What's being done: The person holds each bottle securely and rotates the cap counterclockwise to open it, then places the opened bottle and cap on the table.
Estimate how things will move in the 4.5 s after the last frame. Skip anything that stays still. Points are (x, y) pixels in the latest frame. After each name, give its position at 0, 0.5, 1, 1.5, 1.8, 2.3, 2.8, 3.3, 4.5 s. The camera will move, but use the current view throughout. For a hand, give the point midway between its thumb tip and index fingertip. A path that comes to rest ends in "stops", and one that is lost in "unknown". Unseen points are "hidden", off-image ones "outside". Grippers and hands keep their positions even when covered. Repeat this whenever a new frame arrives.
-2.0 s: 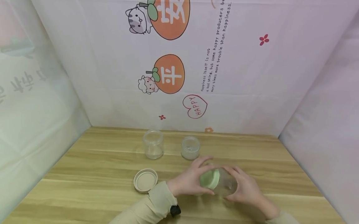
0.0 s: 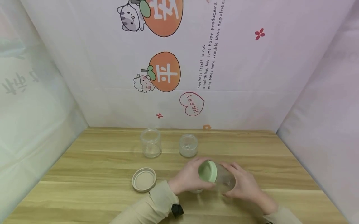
left hand: (217, 173) (217, 172) (217, 181) (216, 179) (217, 180) (217, 174) (217, 170) (214, 183) (216, 178)

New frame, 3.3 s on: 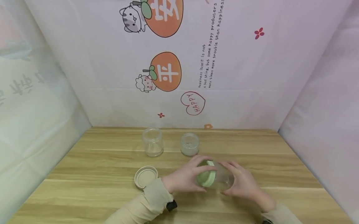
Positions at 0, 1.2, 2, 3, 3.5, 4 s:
large clear jar: (222, 176) (227, 177) (247, 161) (268, 150) (268, 153) (266, 154)
light green jar lid: (206, 174) (208, 174) (213, 170) (239, 175) (241, 174) (238, 174)
left hand: (215, 180) (216, 175) (221, 170) (245, 173) (246, 173) (243, 173)
right hand: (224, 177) (230, 178) (251, 164) (270, 153) (270, 155) (268, 157)

